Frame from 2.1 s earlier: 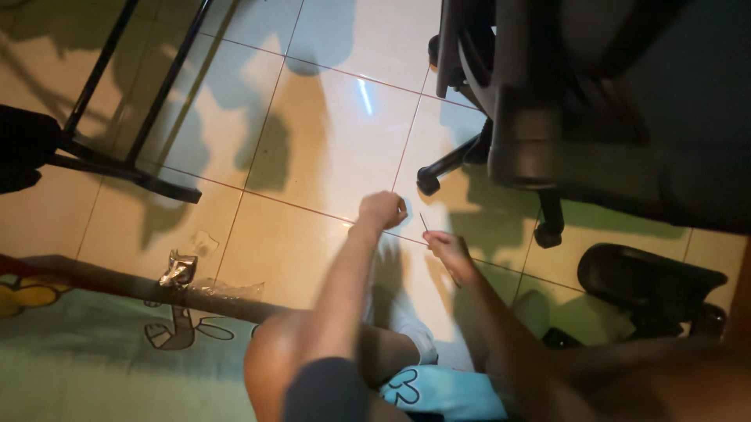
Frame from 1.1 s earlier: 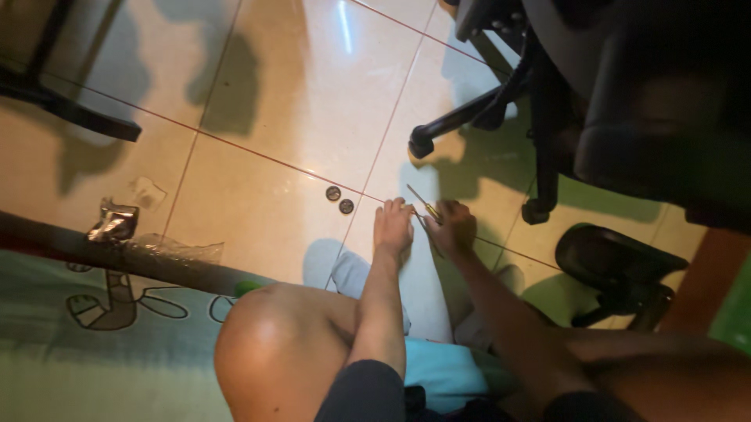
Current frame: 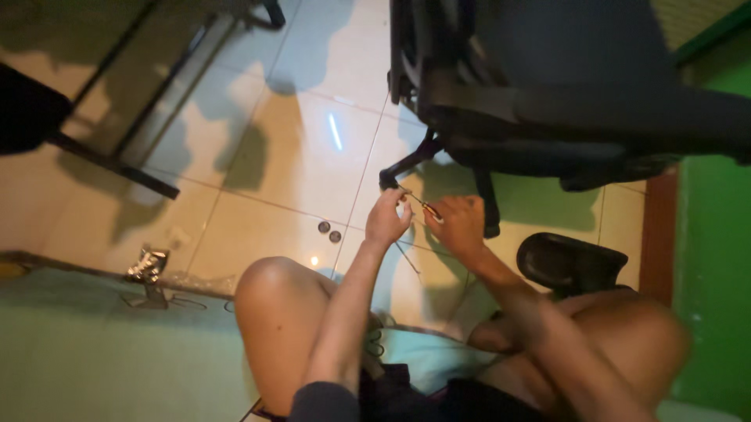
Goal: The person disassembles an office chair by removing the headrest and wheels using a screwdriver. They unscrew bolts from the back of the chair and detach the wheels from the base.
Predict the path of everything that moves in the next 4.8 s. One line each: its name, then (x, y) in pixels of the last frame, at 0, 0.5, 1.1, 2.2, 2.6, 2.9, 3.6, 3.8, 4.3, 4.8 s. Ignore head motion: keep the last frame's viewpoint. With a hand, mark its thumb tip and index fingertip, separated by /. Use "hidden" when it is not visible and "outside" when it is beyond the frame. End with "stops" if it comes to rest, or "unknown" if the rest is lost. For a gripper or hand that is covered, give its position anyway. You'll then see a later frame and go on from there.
black office chair: (540, 94) (540, 94) (540, 94) (545, 121) (546, 118) (532, 119) (529, 127) (532, 122) (535, 114) (534, 116)
small yellow-handled screwdriver: (427, 207) (492, 218) (501, 221) (508, 225) (521, 230) (528, 231) (526, 209) (523, 210) (526, 200) (520, 215)
left hand: (408, 205)/(408, 192) (424, 163)/(414, 135) (440, 136)/(424, 91) (478, 185)/(488, 140) (489, 188)/(496, 143) (488, 188)/(492, 144) (485, 188)/(491, 145) (487, 186)/(493, 143) (488, 185)/(494, 144) (492, 189)/(501, 145)
right hand: (426, 212)/(431, 208) (482, 216)/(492, 209) (497, 225)/(501, 213) (517, 238)/(513, 226) (523, 237)/(520, 224) (522, 231)/(525, 217) (543, 218)/(526, 212) (537, 222)/(526, 213) (545, 214)/(532, 201) (537, 230)/(518, 214)

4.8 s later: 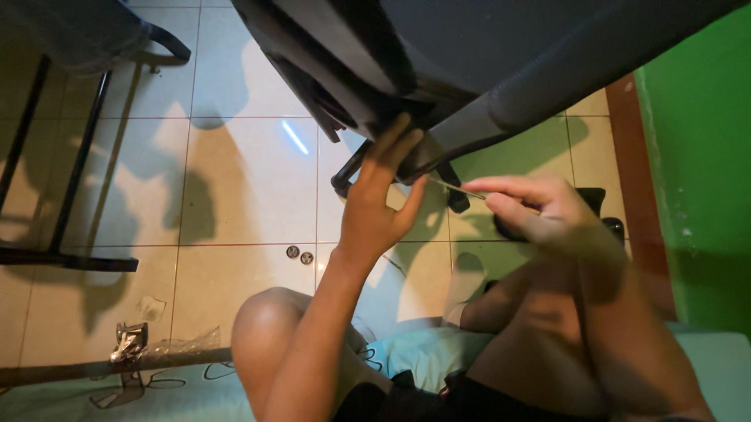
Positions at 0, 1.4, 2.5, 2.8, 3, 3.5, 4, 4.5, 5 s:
black office chair: (464, 64) (457, 86) (448, 85) (451, 76) (449, 73) (458, 76) (465, 76) (463, 73) (476, 63)
small yellow-handled screwdriver: (467, 192) (468, 181) (443, 199) (435, 196) (442, 199) (432, 196) (431, 196) (431, 197) (437, 185)
left hand: (425, 177)/(415, 130) (426, 187)/(426, 128) (429, 181)/(446, 124) (431, 183)/(453, 127) (429, 184)/(449, 127) (436, 196)/(456, 124) (439, 191)/(456, 125) (433, 184)/(451, 126) (430, 185)/(445, 127)
right hand: (488, 204)/(465, 190) (471, 189)/(448, 171) (442, 209)/(440, 183) (437, 206)/(438, 182) (443, 208)/(441, 185) (441, 208)/(435, 187) (436, 208)/(431, 190) (435, 206)/(429, 205) (448, 186)/(444, 177)

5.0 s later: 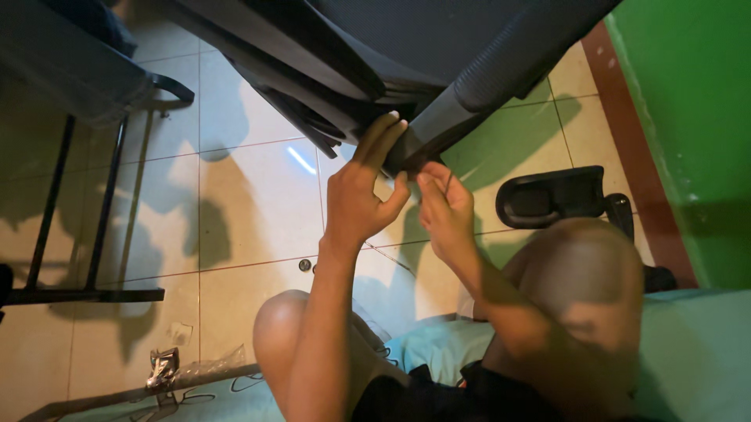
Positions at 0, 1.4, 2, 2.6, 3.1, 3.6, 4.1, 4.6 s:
black office chair: (405, 59) (432, 97) stops
small yellow-handled screwdriver: (417, 178) (463, 195) (462, 197) (444, 205) (370, 229) (335, 236) (347, 242) (346, 242)
round black plastic cap: hidden (409, 197) (406, 201) (398, 215) (318, 252) (300, 254) (322, 258) (323, 258)
left hand: (403, 177)/(402, 121) (394, 208)/(404, 198) (389, 209)/(407, 208) (388, 225)/(395, 227) (304, 265)/(310, 256) (296, 259)/(304, 257) (310, 261)/(312, 261) (308, 266)/(308, 265)
right hand: (426, 176)/(422, 169) (430, 198)/(428, 192) (430, 203)/(426, 196) (416, 217)/(405, 200) (342, 247)/(338, 237) (317, 251)/(318, 246) (336, 254)/(338, 253) (337, 255)/(339, 255)

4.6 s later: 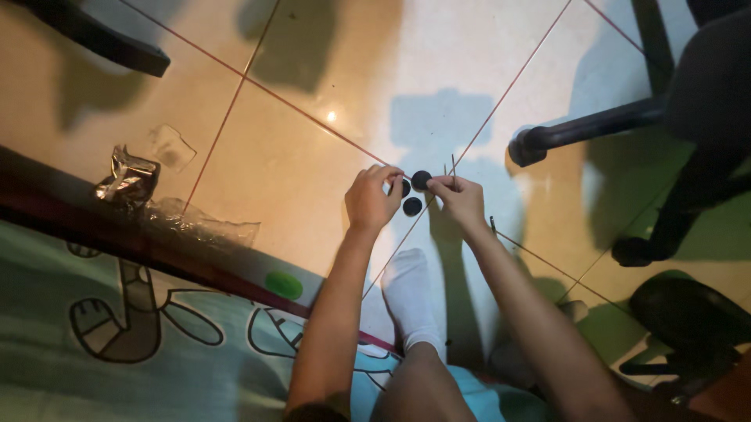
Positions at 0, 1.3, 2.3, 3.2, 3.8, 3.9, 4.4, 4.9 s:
black office chair: (698, 105) outside outside outside outside outside outside outside
small yellow-handled screwdriver: (454, 177) outside outside outside outside outside outside outside
round black plastic cap: (421, 181) (491, 230) stops
right hand: (431, 184)/(431, 183) outside outside outside outside outside outside outside

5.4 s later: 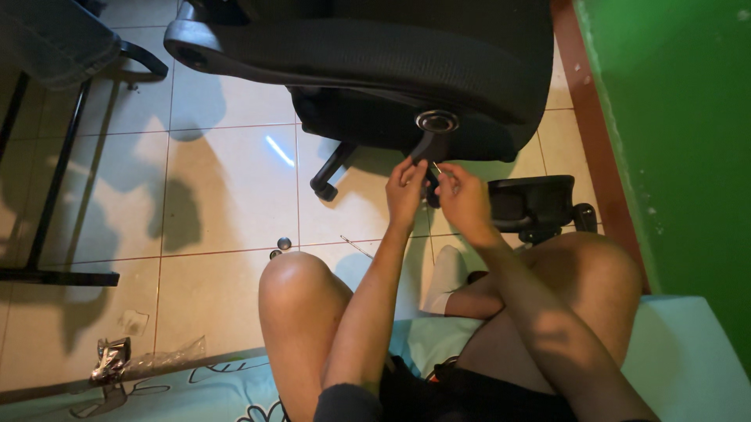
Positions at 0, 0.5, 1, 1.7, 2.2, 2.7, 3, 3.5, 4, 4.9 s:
black office chair: (387, 64) (391, 69) (388, 74) (393, 70) (390, 75) (388, 83) (386, 83) (386, 68) (384, 66) (382, 76)
small yellow-handled screwdriver: (439, 172) (445, 168) (440, 168) (450, 170) (458, 166) (457, 173) (477, 179) (472, 177) (468, 166) (477, 165)
left hand: (424, 164)/(415, 158) (426, 163)/(426, 158) (413, 153)/(438, 159) (419, 153)/(442, 159) (426, 153)/(450, 156) (430, 153)/(451, 156) (430, 155)/(445, 159) (447, 161)/(432, 132) (453, 159)/(436, 126) (450, 159)/(435, 125)
right hand: (441, 175)/(438, 166) (449, 171)/(444, 164) (445, 171)/(441, 163) (452, 175)/(448, 163) (456, 167)/(452, 157) (456, 178)/(454, 177) (469, 174)/(465, 164) (466, 166)/(465, 157) (469, 164)/(465, 156) (474, 161)/(471, 153)

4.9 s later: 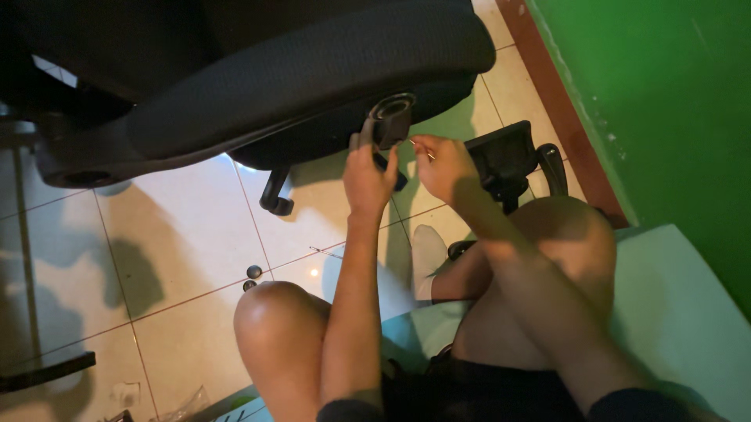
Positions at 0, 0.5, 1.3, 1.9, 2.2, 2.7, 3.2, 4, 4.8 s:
black office chair: (293, 82) (296, 80) (297, 76) (322, 52) stops
small yellow-handled screwdriver: (422, 150) (419, 155) (416, 153) (406, 158) (402, 159) (365, 188) (273, 238) (316, 251) (307, 260)
round black plastic cap: hidden hidden (386, 150) (385, 157) (375, 160) (314, 202) (220, 272) (292, 271) (273, 275)
left hand: (394, 150)/(369, 118) (394, 149)/(372, 119) (395, 152)/(370, 128) (383, 163)/(368, 142) (369, 168)/(360, 152) (315, 229)/(305, 194) (219, 283)/(215, 265) (274, 294)/(270, 294) (280, 288)/(278, 286)
right hand: (418, 147)/(413, 138) (413, 148)/(408, 141) (408, 154)/(402, 148) (397, 164)/(397, 151) (386, 166)/(382, 152) (333, 183)/(322, 177) (248, 260)/(240, 252) (303, 263)/(307, 261) (296, 265)/(295, 260)

